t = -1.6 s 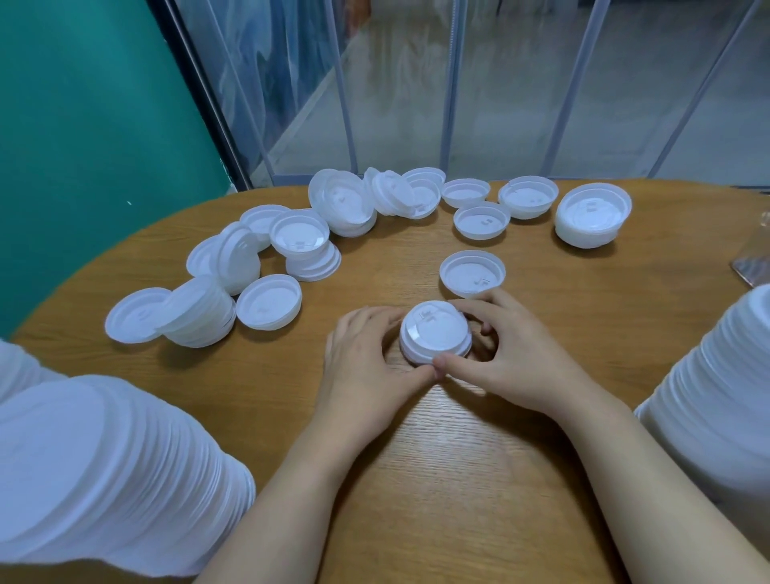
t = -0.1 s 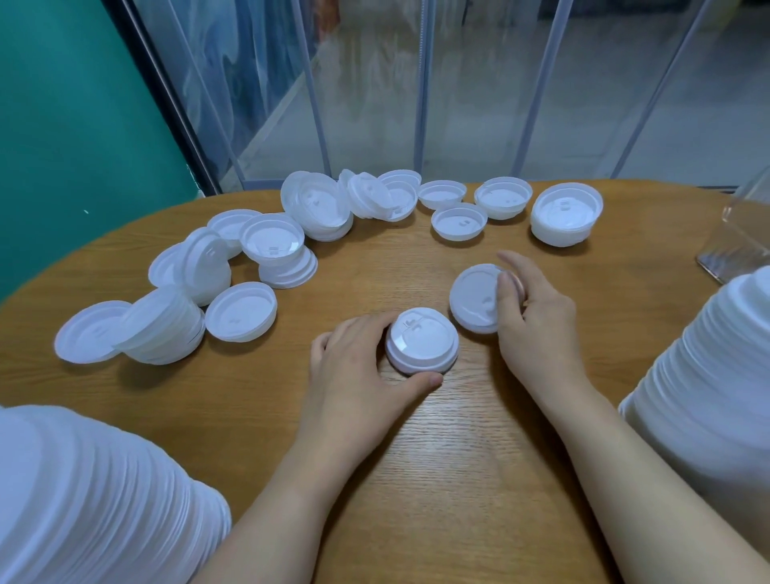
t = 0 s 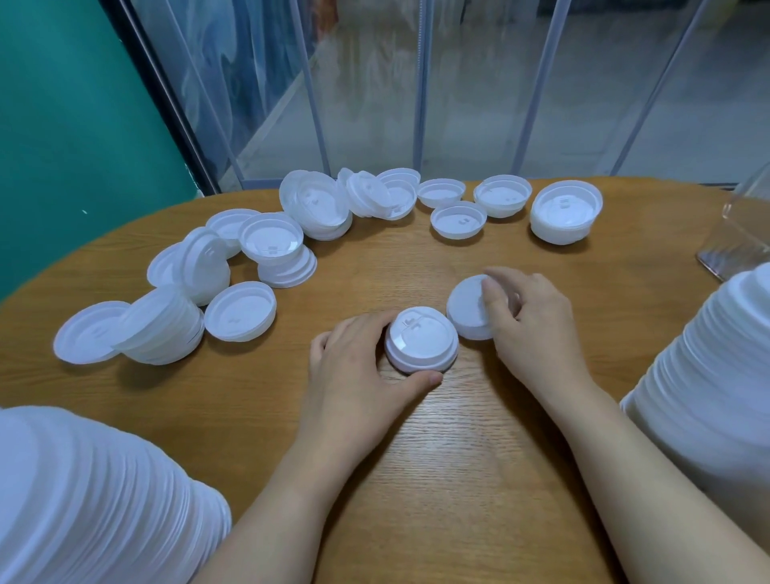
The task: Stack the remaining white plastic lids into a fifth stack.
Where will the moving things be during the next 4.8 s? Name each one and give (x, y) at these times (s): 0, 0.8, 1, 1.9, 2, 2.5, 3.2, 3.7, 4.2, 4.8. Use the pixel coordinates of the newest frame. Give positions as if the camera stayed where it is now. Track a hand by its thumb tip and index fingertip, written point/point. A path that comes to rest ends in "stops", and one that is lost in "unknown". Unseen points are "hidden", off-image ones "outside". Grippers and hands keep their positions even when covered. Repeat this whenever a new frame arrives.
white plastic lid: (479, 306) (450, 320) (435, 330) (455, 327) (455, 327) (455, 327) (455, 327) (455, 327) hidden hidden
white plastic lid: (457, 220) (457, 220) (457, 220) (457, 220) (457, 220) (428, 233) (374, 327) (373, 314) (446, 321) (450, 325)
left hand: (442, 375)/(411, 316) (441, 368)/(395, 291) (437, 365)/(388, 290) (444, 254)/(448, 224) (455, 246)/(456, 218) (435, 240)/(432, 242) (336, 323)/(337, 292) (406, 328)/(362, 295) (465, 351)/(441, 298) (463, 351)/(440, 293)
right hand: (485, 283)/(484, 269) (432, 351)/(447, 290) (423, 362)/(434, 297) (438, 365)/(463, 307) (442, 359)/(466, 304) (440, 354)/(465, 310) (432, 362)/(456, 307) (434, 368)/(470, 289) (448, 357)/(455, 306) (452, 357)/(456, 301)

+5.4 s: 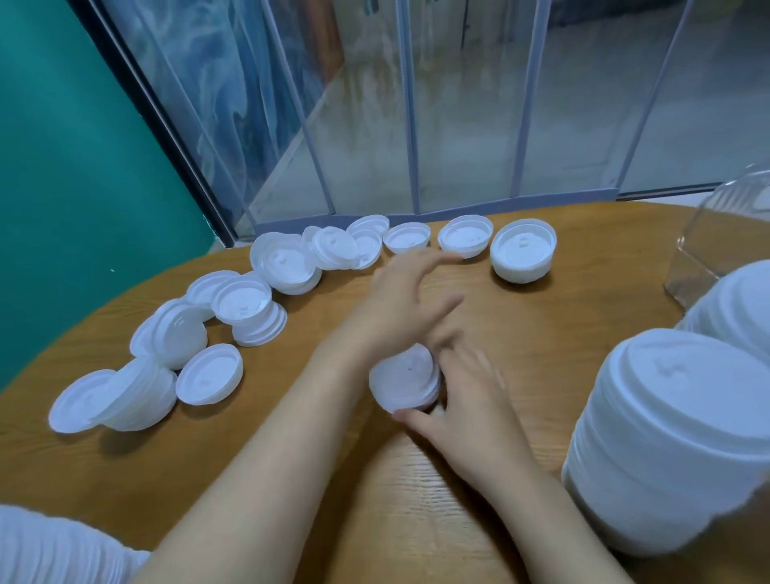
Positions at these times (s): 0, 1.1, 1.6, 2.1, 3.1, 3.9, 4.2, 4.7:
white plastic lid: (523, 243) (433, 282) (396, 347) (406, 360) (409, 366) stops
white plastic lid: hidden (521, 251) (521, 251) (521, 251) (521, 251) (528, 252) (519, 225) (388, 317)
left hand: (458, 297)/(457, 258) (447, 310)/(438, 245) (409, 380)/(372, 336) (411, 400)/(401, 339) (463, 287)/(457, 250) (546, 274)/(534, 220) (539, 257)/(532, 194) (415, 335)/(374, 300)
right hand: (392, 413)/(415, 363) (395, 404)/(418, 353) (394, 405)/(416, 354) (394, 401)/(415, 349) (399, 403)/(423, 356) (395, 392)/(424, 349) (395, 392)/(423, 352) (391, 395)/(420, 344)

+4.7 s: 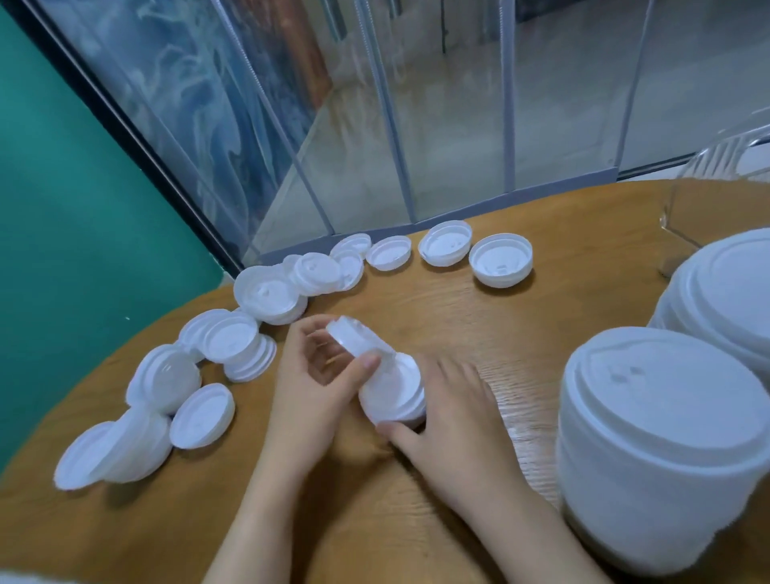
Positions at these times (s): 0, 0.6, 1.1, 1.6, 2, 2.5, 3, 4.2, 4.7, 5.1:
white plastic lid: (360, 340) (387, 378) (389, 380) (389, 387) (389, 387) (389, 387) (389, 387) hidden hidden hidden
white plastic lid: (500, 255) (500, 255) (500, 255) (500, 255) (506, 255) (422, 271) (309, 359) (375, 388) (380, 387) (380, 385)
white plastic lid: hidden hidden hidden hidden hidden hidden (339, 377) (347, 355) stops
left hand: (387, 356)/(345, 325) (396, 414)/(377, 358) (390, 400)/(381, 352) (476, 280)/(467, 243) (490, 274)/(495, 273) (413, 291)/(418, 290) (328, 379)/(317, 366) (357, 383)/(349, 372) (366, 377)/(364, 377) (366, 373)/(365, 385)
right hand: (375, 420)/(401, 362) (380, 421)/(398, 366) (376, 423)/(396, 360) (371, 428)/(398, 375) (380, 425)/(407, 382) (374, 420)/(404, 373) (370, 431)/(397, 384) (376, 438)/(393, 380) (374, 441)/(388, 362) (365, 424)/(386, 365)

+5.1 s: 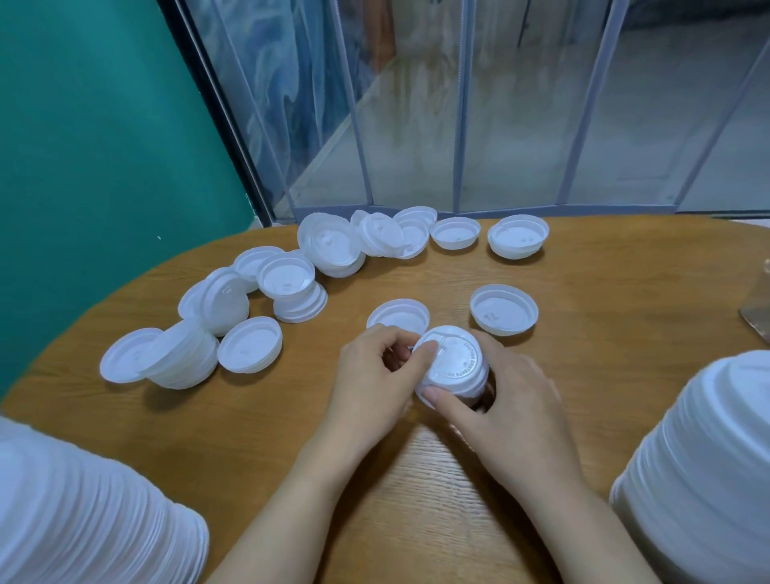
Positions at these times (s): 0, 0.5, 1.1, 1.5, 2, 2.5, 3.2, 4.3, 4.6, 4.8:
white plastic lid: (503, 309) (503, 309) (518, 304) (398, 290) (375, 321) (409, 343) (443, 351) (449, 355) stops
left hand: (430, 342)/(427, 353) (513, 317)/(520, 308) (510, 318)/(510, 313) (426, 331)/(424, 321) (363, 328)/(375, 317) (382, 340)/(370, 301) (428, 368)/(417, 324) (396, 357)/(394, 334) (394, 358)/(391, 350) (386, 344)/(390, 342)

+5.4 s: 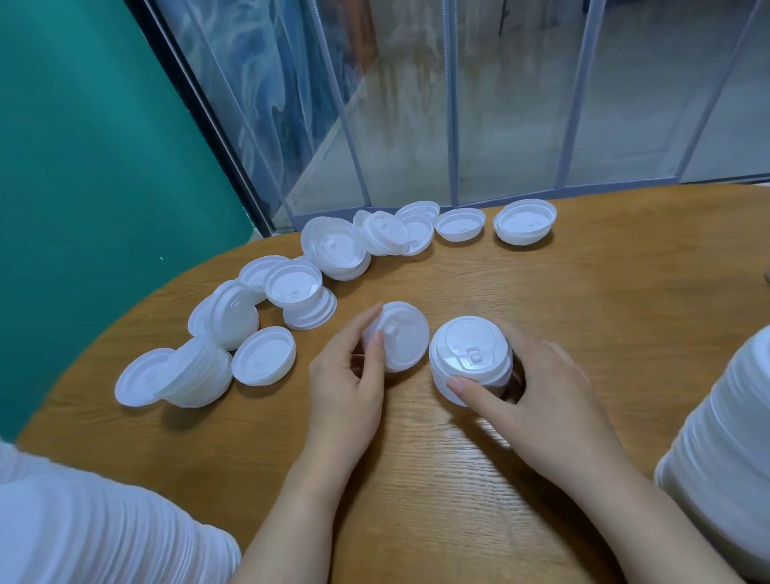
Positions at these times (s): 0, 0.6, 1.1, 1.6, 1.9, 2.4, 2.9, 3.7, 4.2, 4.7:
white plastic lid: (396, 336) (391, 323) (460, 343) (466, 347) stops
white plastic lid: (525, 219) (525, 219) (525, 219) (525, 219) (525, 219) (535, 219) (408, 303) (366, 357) (387, 383) (394, 352)
left hand: (379, 332)/(379, 306) (416, 349)/(378, 307) (463, 384)/(439, 321) (442, 335)/(435, 306) (520, 244)/(519, 217) (528, 233)/(522, 245) (416, 327)/(408, 335) (371, 379)/(334, 353) (413, 407)/(363, 345) (424, 390)/(362, 321)
right hand: (451, 384)/(473, 327) (452, 384)/(472, 326) (452, 393)/(470, 325) (451, 398)/(478, 322) (445, 391)/(485, 315) (454, 379)/(496, 300) (449, 385)/(486, 316) (446, 398)/(470, 338) (447, 399)/(465, 331) (444, 409)/(456, 336)

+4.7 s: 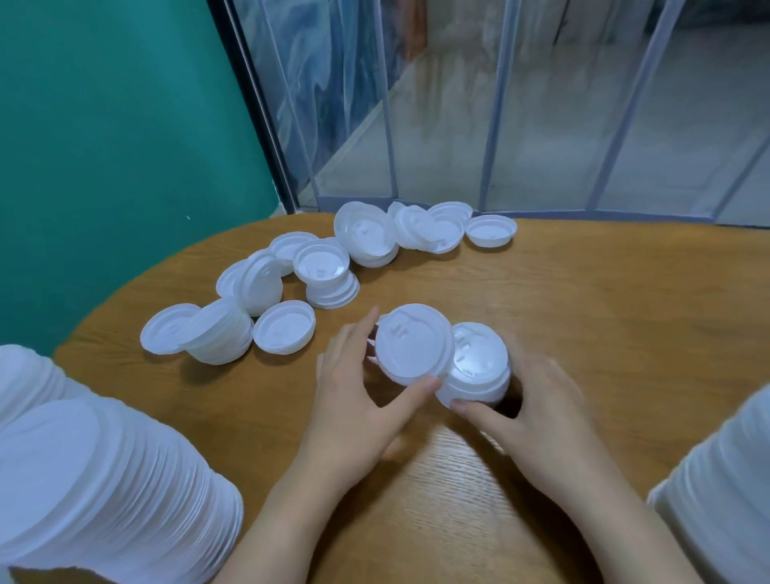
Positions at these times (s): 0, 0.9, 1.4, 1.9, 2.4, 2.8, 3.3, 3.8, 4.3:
white plastic lid: (414, 343) (463, 359) (464, 360) (464, 360) (464, 360) (464, 360) hidden hidden hidden
white plastic lid: (391, 333) (391, 333) (395, 341) (378, 334) (376, 343) (388, 330) (449, 338) (469, 355) (480, 343)
left hand: (438, 384)/(387, 309) (478, 392)/(455, 338) (396, 376)/(400, 363) (362, 330)/(358, 323) (397, 352)/(351, 309) (411, 352)/(371, 306) (470, 371)/(439, 309) (484, 390)/(458, 321) (491, 371)/(458, 306)
right hand: (452, 405)/(474, 339) (450, 417)/(474, 330) (448, 416)/(476, 333) (449, 413)/(471, 337) (448, 417)/(469, 339) (447, 417)/(467, 345) (447, 415)/(468, 349) (457, 410)/(467, 347) (460, 392)/(486, 331)

